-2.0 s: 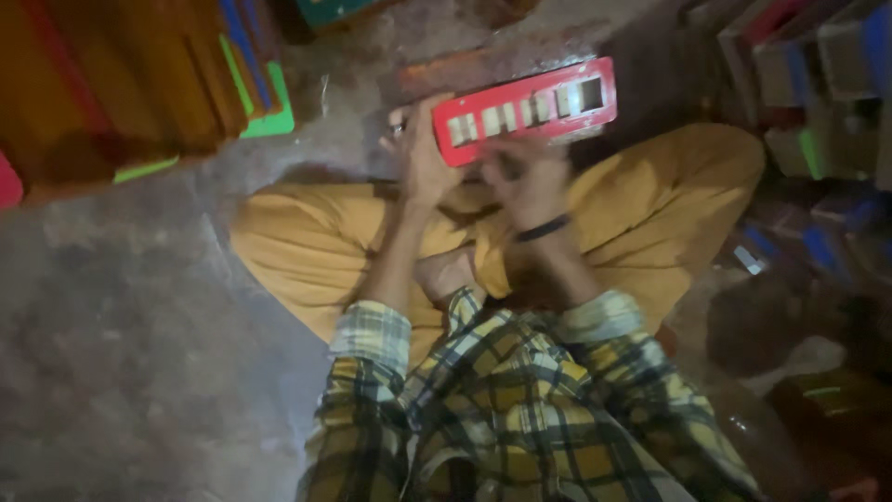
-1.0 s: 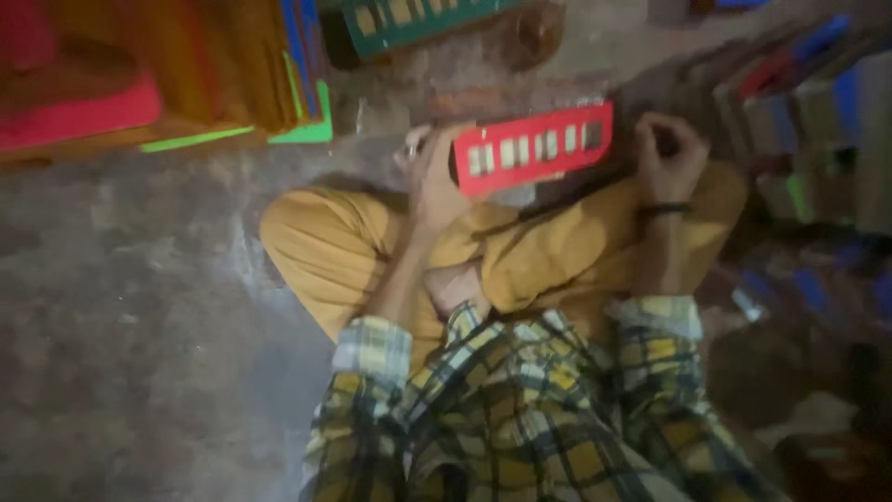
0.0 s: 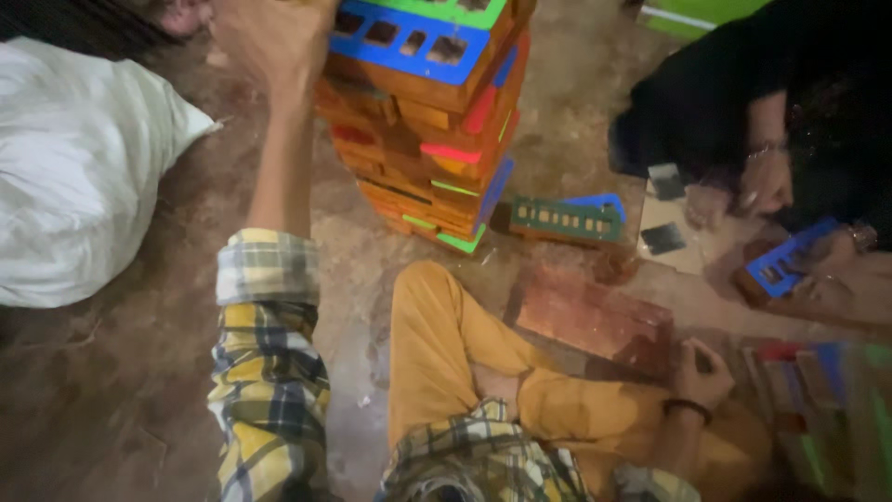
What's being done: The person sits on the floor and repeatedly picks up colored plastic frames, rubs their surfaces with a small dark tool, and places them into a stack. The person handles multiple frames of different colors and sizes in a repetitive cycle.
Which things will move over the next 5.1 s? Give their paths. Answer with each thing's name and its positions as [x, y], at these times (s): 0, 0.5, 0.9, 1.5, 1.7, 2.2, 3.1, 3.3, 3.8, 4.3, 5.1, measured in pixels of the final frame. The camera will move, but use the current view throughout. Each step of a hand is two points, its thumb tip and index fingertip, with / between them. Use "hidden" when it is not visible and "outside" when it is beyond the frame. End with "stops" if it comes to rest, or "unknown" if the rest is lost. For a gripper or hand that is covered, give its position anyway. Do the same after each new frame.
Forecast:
dark green-faced switchboard frame: [564, 220] [564, 220] [564, 220] [576, 217] [571, 255] [541, 274] [604, 329] [604, 329] [603, 326] stops
small dark rubbing pad: [702, 363] [704, 362] [700, 372] [683, 361] [669, 316] [612, 276] [564, 355] [648, 358] [681, 371] [705, 389] [693, 380]
left hand: outside [334, 14]/outside [559, 266]/[572, 234] [554, 257]/[526, 215] [553, 309]/[519, 276] [534, 329]/[507, 295] [544, 343]/[554, 295] [533, 359]/[539, 311] [541, 354]/[546, 301] [537, 353]/[546, 300] [544, 341]/[552, 296]
right hand: [687, 339]/[696, 336] [688, 339]/[695, 337] [686, 350]/[692, 350] [670, 348]/[676, 339] [653, 309]/[664, 303] [619, 274]/[625, 265] [561, 348]/[565, 338] [637, 348]/[641, 343] [667, 361]/[669, 352] [694, 371]/[696, 368] [680, 366]/[683, 361]

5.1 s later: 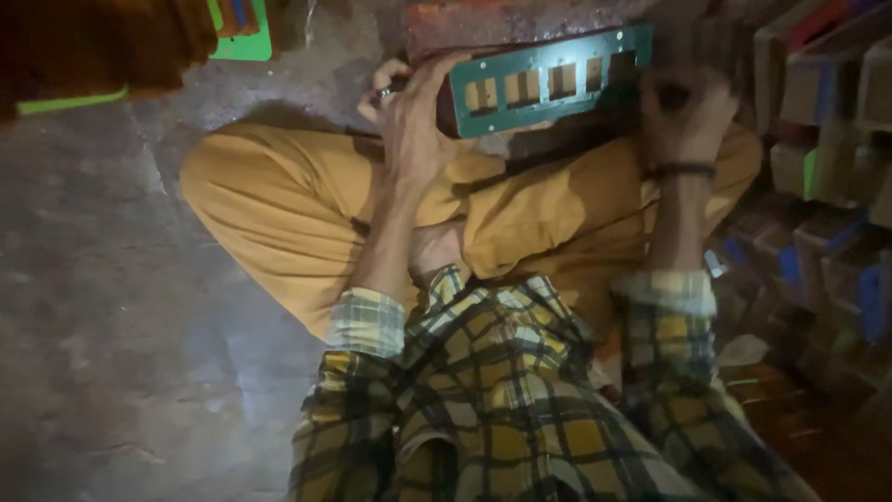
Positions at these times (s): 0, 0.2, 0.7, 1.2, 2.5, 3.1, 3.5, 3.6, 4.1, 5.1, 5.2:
small dark rubbing pad: [670, 96] [672, 52] [669, 53] [667, 54] [488, 123] [498, 143] [573, 121] [594, 118] [553, 127] [508, 144] [480, 142]
left hand: [468, 131]/[458, 60] [477, 132]/[464, 58] [483, 137]/[462, 60] [489, 134]/[462, 56] [468, 127]/[463, 60] [477, 134]/[463, 67] [490, 179]/[383, 99] [486, 247]/[371, 205] [508, 302]/[420, 239] [475, 129]/[472, 55] [459, 128]/[472, 54]
right hand: [652, 78]/[657, 69] [652, 41]/[672, 30] unknown

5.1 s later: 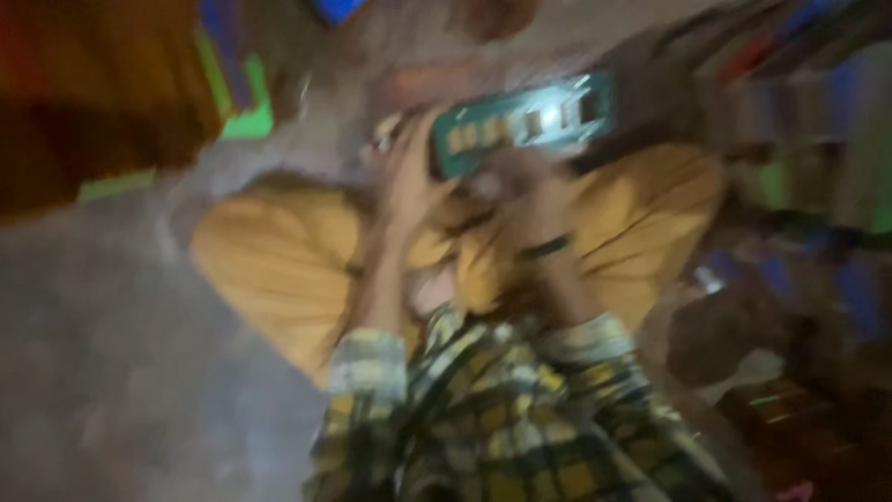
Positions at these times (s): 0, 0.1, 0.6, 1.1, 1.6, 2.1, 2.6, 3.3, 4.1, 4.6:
dark green-faced switchboard frame: [521, 124] [523, 123] [519, 123] [517, 128] [518, 130] [504, 129] [505, 126] [514, 127] [522, 142] [520, 150]
small dark rubbing pad: [488, 184] [462, 185] [547, 151] [588, 145] [538, 161] [591, 97] [573, 96] [531, 125] [475, 163] [515, 203]
left hand: [456, 174]/[445, 109] [442, 174]/[445, 108] [450, 174]/[438, 107] [450, 177]/[435, 110] [455, 178]/[436, 109] [453, 173]/[436, 101] [467, 165]/[435, 99] [449, 168]/[421, 98] [436, 187]/[433, 118] [456, 182]/[432, 114]
right hand: [505, 174]/[507, 160] [468, 186]/[464, 172] [543, 142]/[540, 127] [570, 134]/[571, 127] [536, 148]/[534, 138] [588, 92]/[591, 80] [560, 96]/[566, 82] [467, 207]/[465, 190] [474, 169]/[463, 149] [513, 193]/[506, 179]

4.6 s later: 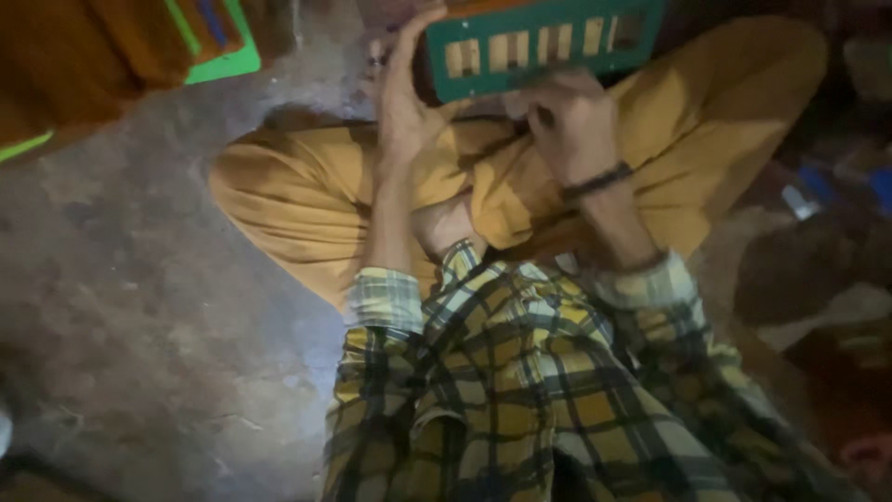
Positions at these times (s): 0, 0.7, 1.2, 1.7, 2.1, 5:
dark green-faced switchboard frame: [544, 47] [538, 29] [541, 29] hidden hidden hidden
small dark rubbing pad: [544, 117] [632, 41] outside outside outside hidden
left hand: [476, 97]/[438, 14] [467, 92]/[432, 10] [438, 106]/[446, 48] unknown
right hand: [542, 105]/[531, 87] [598, 45]/[599, 32] outside outside outside outside

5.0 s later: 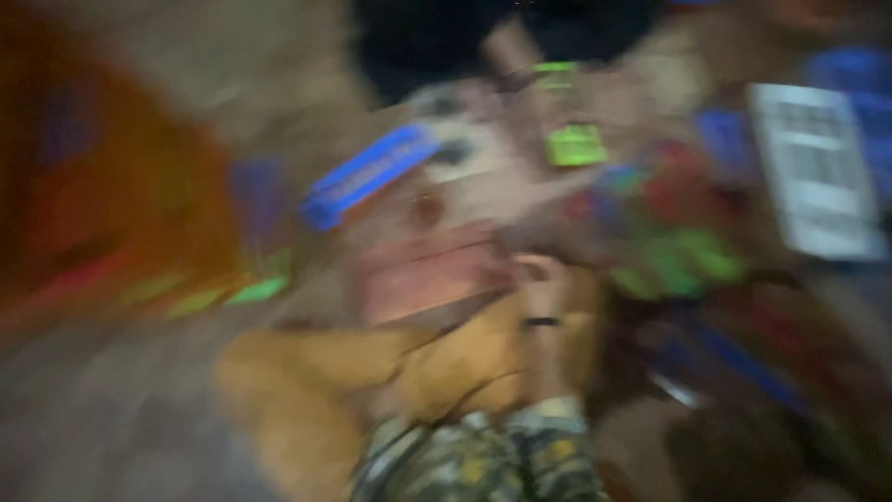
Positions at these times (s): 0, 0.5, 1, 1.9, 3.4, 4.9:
blue-faced switchboard frame: [372, 173] [372, 173] [372, 173] [372, 176] [468, 281] [465, 280]
small dark rubbing pad: hidden [524, 272] [529, 276] [526, 273] [478, 308] [528, 281]
right hand: [522, 261]/[522, 256] [510, 267]/[512, 263] [514, 266]/[518, 262] [512, 271]/[517, 260] [477, 304]/[469, 295] [522, 274]/[519, 273]

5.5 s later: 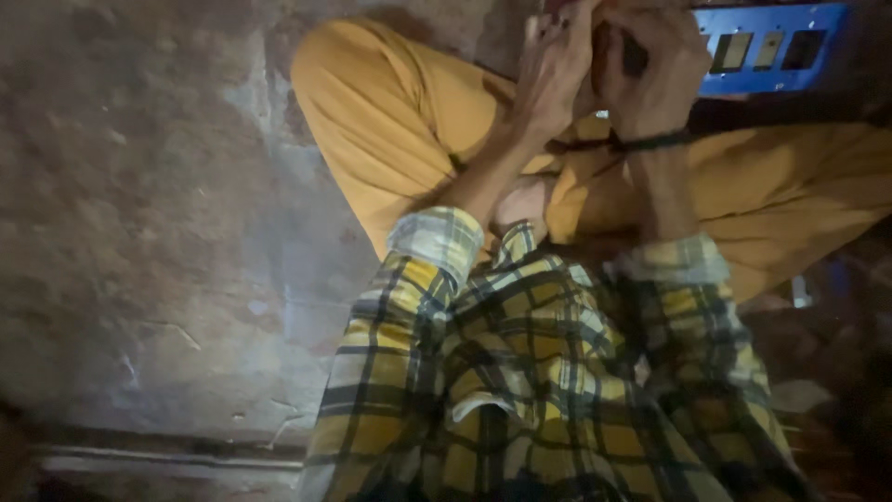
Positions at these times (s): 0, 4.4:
blue-faced switchboard frame: [739, 50] [650, 83]
small dark rubbing pad: [631, 54] [608, 131]
left hand: [563, 62]/outside [590, 92]/[576, 29]
right hand: [618, 57]/[611, 32] [624, 101]/[639, 100]

